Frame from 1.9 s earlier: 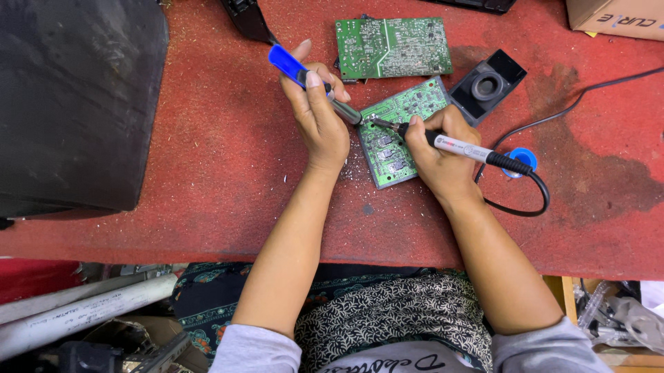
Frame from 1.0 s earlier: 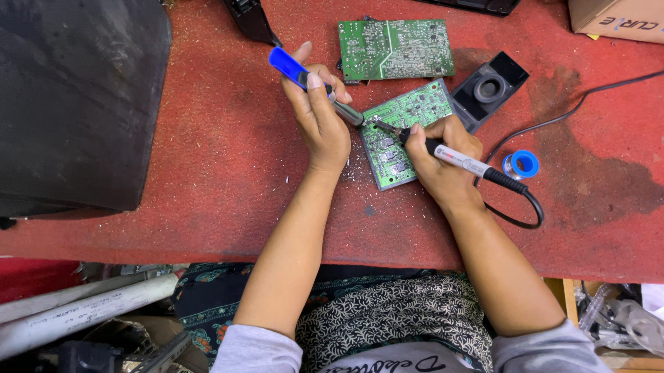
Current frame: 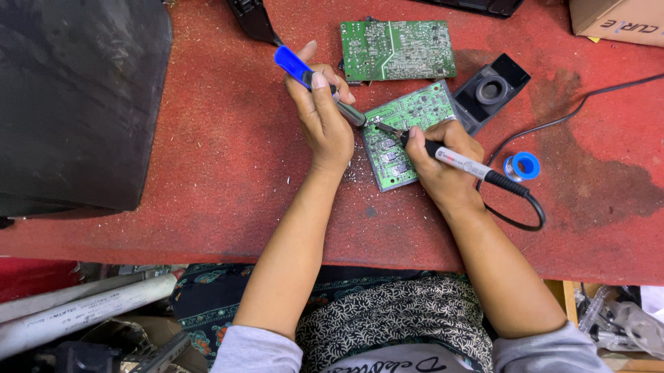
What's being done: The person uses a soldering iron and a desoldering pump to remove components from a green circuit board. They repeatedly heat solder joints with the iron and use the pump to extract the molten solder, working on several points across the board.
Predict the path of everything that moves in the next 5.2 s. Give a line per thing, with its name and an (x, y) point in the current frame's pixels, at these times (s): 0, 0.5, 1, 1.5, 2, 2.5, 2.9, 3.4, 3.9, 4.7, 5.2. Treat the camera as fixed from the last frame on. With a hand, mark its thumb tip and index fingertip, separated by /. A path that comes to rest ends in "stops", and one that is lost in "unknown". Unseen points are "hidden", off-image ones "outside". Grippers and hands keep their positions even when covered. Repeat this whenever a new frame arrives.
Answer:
left hand: (316, 78)/(314, 50) (316, 77)/(313, 50) (311, 78)/(306, 53) (316, 77)/(312, 48) (313, 77)/(309, 48) (314, 77)/(310, 48) (321, 78)/(319, 49) (321, 77)/(323, 51) (313, 75)/(317, 51) (322, 78)/(325, 52) (324, 78)/(327, 53)

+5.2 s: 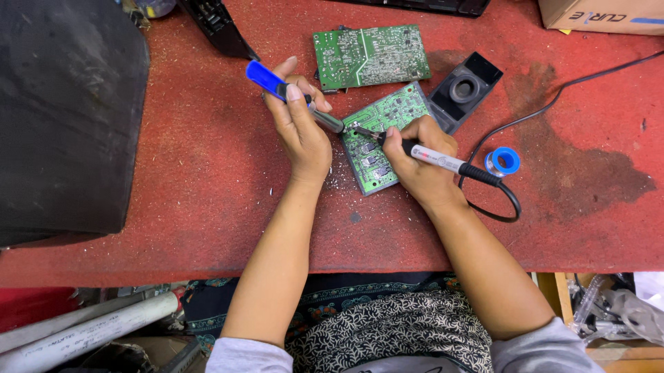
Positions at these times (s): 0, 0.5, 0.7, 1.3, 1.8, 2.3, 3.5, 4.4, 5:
blue and silver desoldering pump: (296, 96) (298, 97) (299, 95) (287, 96) (282, 96) (290, 94) stops
left hand: (290, 90)/(293, 66) (293, 92)/(295, 65) (292, 90)/(296, 66) (270, 90)/(267, 58) (261, 91)/(265, 61) (277, 90)/(282, 62) stops

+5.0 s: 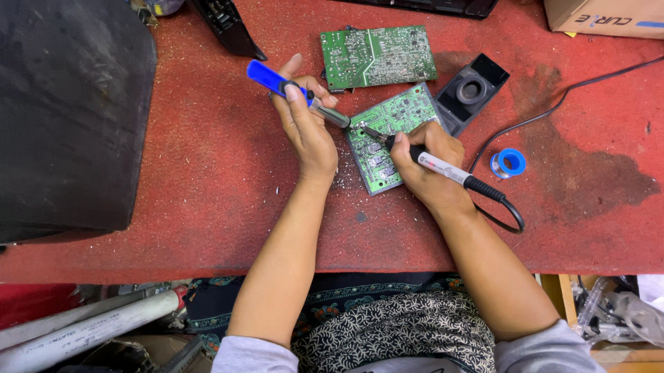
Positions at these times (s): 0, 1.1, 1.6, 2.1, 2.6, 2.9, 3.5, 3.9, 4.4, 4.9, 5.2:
blue and silver desoldering pump: (300, 95) (300, 94) (301, 94) (299, 93) (311, 90) (315, 90) (269, 102) (274, 98) (297, 90) stops
white and black soldering iron: (435, 164) (434, 161) (433, 165) (436, 164) (462, 158) (472, 155) (470, 158) (457, 158) (438, 160) (431, 156) (432, 156)
left hand: (288, 92)/(296, 62) (287, 92)/(295, 63) (289, 91)/(298, 62) (285, 89)/(294, 60) (329, 81)/(312, 58) (327, 80)/(304, 49) (233, 76)/(248, 51) (236, 87)/(239, 56) (288, 82)/(287, 58) (290, 84)/(290, 60) (291, 84)/(291, 60)
right hand: (399, 134)/(414, 150) (398, 133)/(411, 146) (398, 135)/(413, 149) (399, 134)/(414, 149) (428, 124)/(434, 139) (441, 119)/(447, 137) (437, 122)/(444, 138) (420, 126)/(430, 142) (398, 132)/(411, 143) (393, 132)/(406, 142) (393, 132)/(406, 143)

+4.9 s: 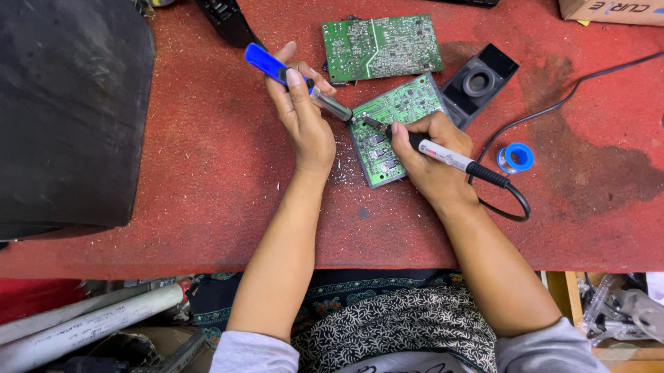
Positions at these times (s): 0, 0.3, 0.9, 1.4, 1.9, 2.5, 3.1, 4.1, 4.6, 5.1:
white and black soldering iron: (436, 151) (437, 151) (438, 151) (436, 151) (434, 153) (434, 153) (431, 157) (428, 161) (420, 177) (434, 160)
right hand: (397, 126)/(410, 136) (397, 126)/(410, 137) (398, 126)/(411, 137) (397, 125)/(411, 137) (395, 126)/(412, 140) (394, 125)/(411, 140) (390, 128)/(405, 141) (388, 130)/(404, 141) (381, 140)/(398, 153) (394, 131)/(406, 140)

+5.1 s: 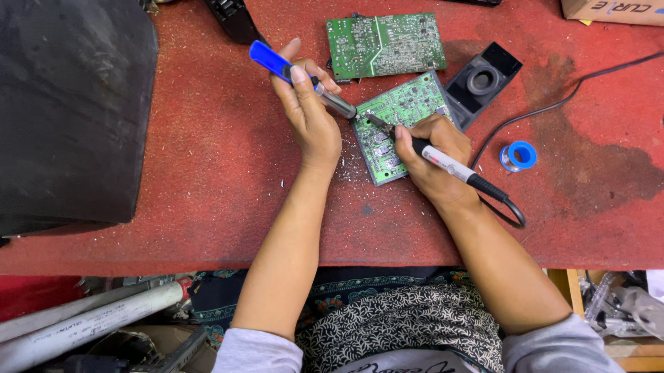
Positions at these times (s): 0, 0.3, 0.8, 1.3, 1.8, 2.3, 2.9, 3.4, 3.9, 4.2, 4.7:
white and black soldering iron: (438, 157) (439, 156) (438, 158) (438, 159) (438, 159) (433, 164) (442, 154) (446, 142) stops
right hand: (399, 128)/(411, 137) (400, 127)/(414, 138) (400, 127)/(414, 141) (402, 128)/(417, 143) (401, 128)/(417, 143) (396, 131)/(409, 145) (406, 124)/(420, 141) (405, 116)/(422, 132) stops

